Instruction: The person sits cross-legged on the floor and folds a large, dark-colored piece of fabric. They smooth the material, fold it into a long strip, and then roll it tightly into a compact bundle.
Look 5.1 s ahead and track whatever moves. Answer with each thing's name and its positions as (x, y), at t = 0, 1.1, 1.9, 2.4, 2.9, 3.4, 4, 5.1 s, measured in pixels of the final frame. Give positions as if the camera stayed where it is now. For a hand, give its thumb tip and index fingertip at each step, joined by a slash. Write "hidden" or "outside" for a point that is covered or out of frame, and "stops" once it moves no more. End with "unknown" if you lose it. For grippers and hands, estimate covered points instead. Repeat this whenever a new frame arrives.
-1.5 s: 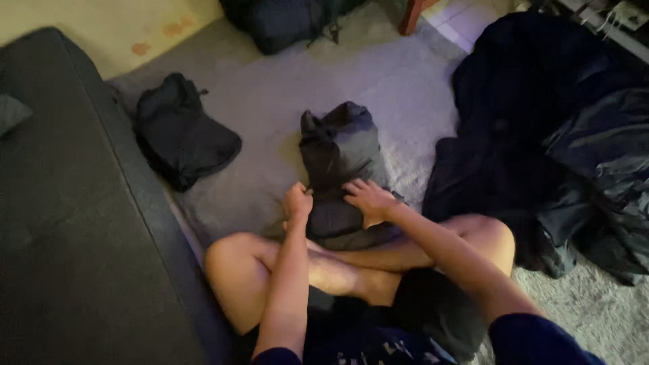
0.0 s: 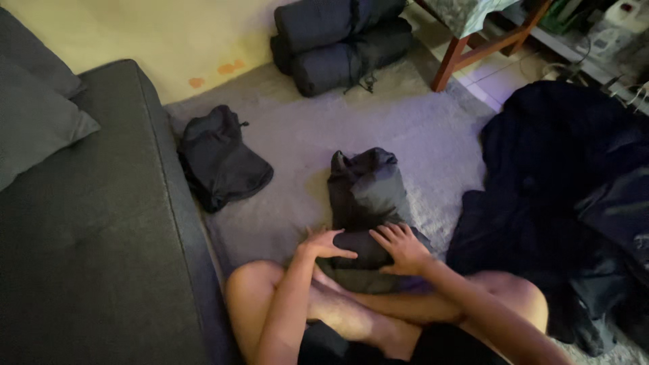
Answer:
left hand: (362, 264)/(347, 234) (363, 226)/(345, 206) (370, 230)/(358, 224) (370, 226)/(357, 227) (374, 253)/(360, 227) (372, 260)/(360, 225) (367, 277)/(370, 220) (377, 260)/(371, 209)
right hand: (372, 285)/(366, 234) (379, 266)/(363, 231) (378, 264)/(362, 231) (391, 257)/(365, 220) (382, 265)/(365, 220) (388, 259)/(361, 221) (382, 278)/(365, 222) (380, 199)/(384, 198)

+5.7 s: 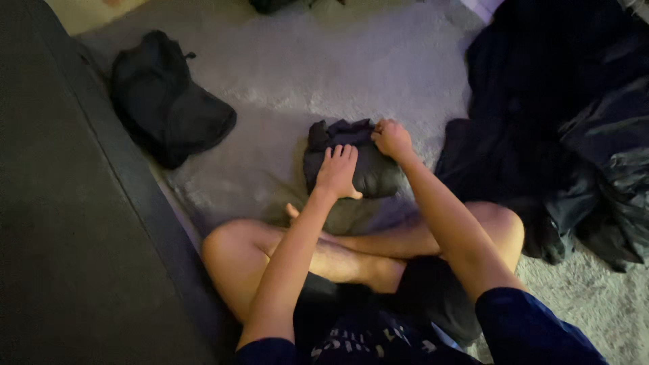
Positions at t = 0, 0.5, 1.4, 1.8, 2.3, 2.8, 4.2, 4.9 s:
dark gray rolled fabric: (353, 161) (354, 163) (353, 160) (355, 159) (354, 158) (352, 155) (354, 152) (347, 136)
left hand: (362, 203)/(356, 152) (362, 203)/(357, 152) (361, 199)/(354, 158) (358, 196)/(357, 150) (361, 202)/(367, 160) (362, 194)/(366, 155) (356, 189)/(362, 144) (340, 162)/(334, 118)
right hand: (364, 138)/(372, 132) (374, 133)/(378, 126) (364, 175)/(362, 174) (362, 193)/(354, 175) (367, 191)/(360, 184) (375, 125)/(370, 123) (339, 125)/(342, 124) (351, 138)/(345, 104)

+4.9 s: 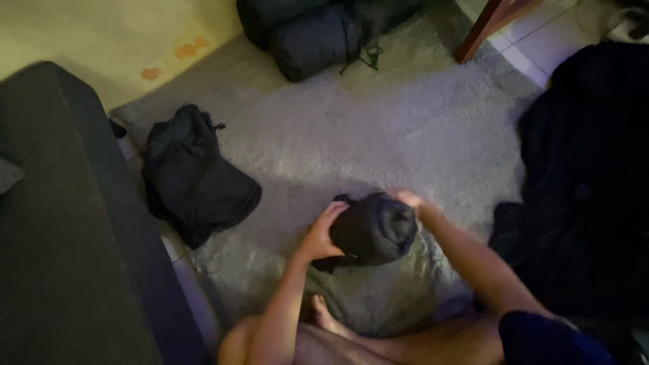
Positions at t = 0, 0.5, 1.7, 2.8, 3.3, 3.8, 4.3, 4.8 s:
dark gray rolled fabric: (369, 229) (346, 207) (370, 218) (377, 221) (381, 227) (387, 234) (394, 238) (390, 239)
left hand: (359, 269)/(355, 209) (342, 217)/(326, 189) (383, 226)/(357, 183) (382, 238)/(376, 187) (395, 248)/(385, 199) (397, 267)/(391, 238) (425, 273)/(417, 269) (400, 258)/(398, 246)
right hand: (374, 227)/(368, 189) (389, 201)/(380, 198) (360, 259)/(369, 263) (377, 246)/(374, 241) (392, 230)/(398, 231) (393, 257)/(391, 257) (410, 256)/(412, 255) (405, 259)/(409, 253)

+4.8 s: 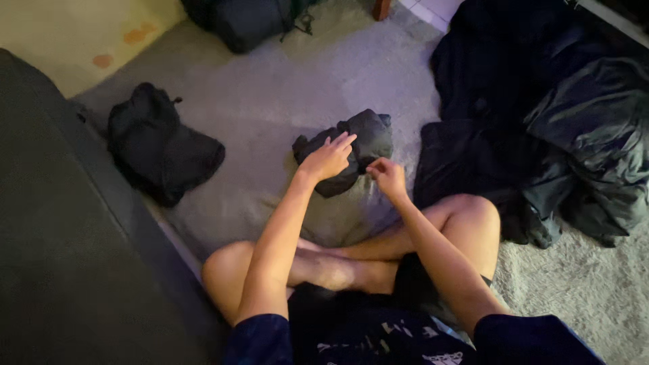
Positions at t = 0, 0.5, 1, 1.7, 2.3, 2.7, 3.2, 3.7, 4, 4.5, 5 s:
dark gray rolled fabric: (344, 151) (346, 154) (346, 155) (348, 156) (347, 157) (347, 157) (346, 156) (346, 155) (344, 151) (342, 153) (337, 178)
left hand: (353, 162)/(351, 154) (351, 170)/(357, 157) (368, 164)/(367, 164) (368, 163)/(368, 164) (366, 166)/(369, 166) (368, 172)/(367, 171) (366, 174)/(369, 172) (366, 170)/(369, 169) (353, 166)/(356, 162) (364, 186)/(357, 169) (332, 214)/(331, 167)
right hand: (359, 167)/(362, 163) (352, 153)/(352, 164) (364, 156)/(364, 166) (357, 164)/(355, 163) (362, 167)/(360, 164) (358, 171)/(356, 169) (362, 174)/(359, 171) (362, 168)/(361, 167) (362, 166)/(366, 155) (358, 166)/(346, 144) (322, 164)/(343, 156)

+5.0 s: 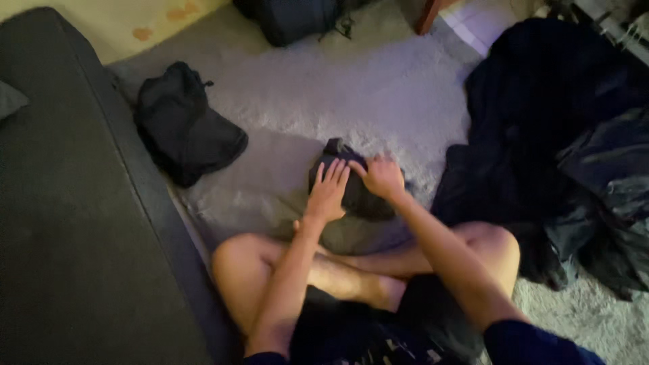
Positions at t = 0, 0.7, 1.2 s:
right hand: (343, 167)/(365, 161) (337, 154)/(345, 160) (325, 150)/(329, 159)

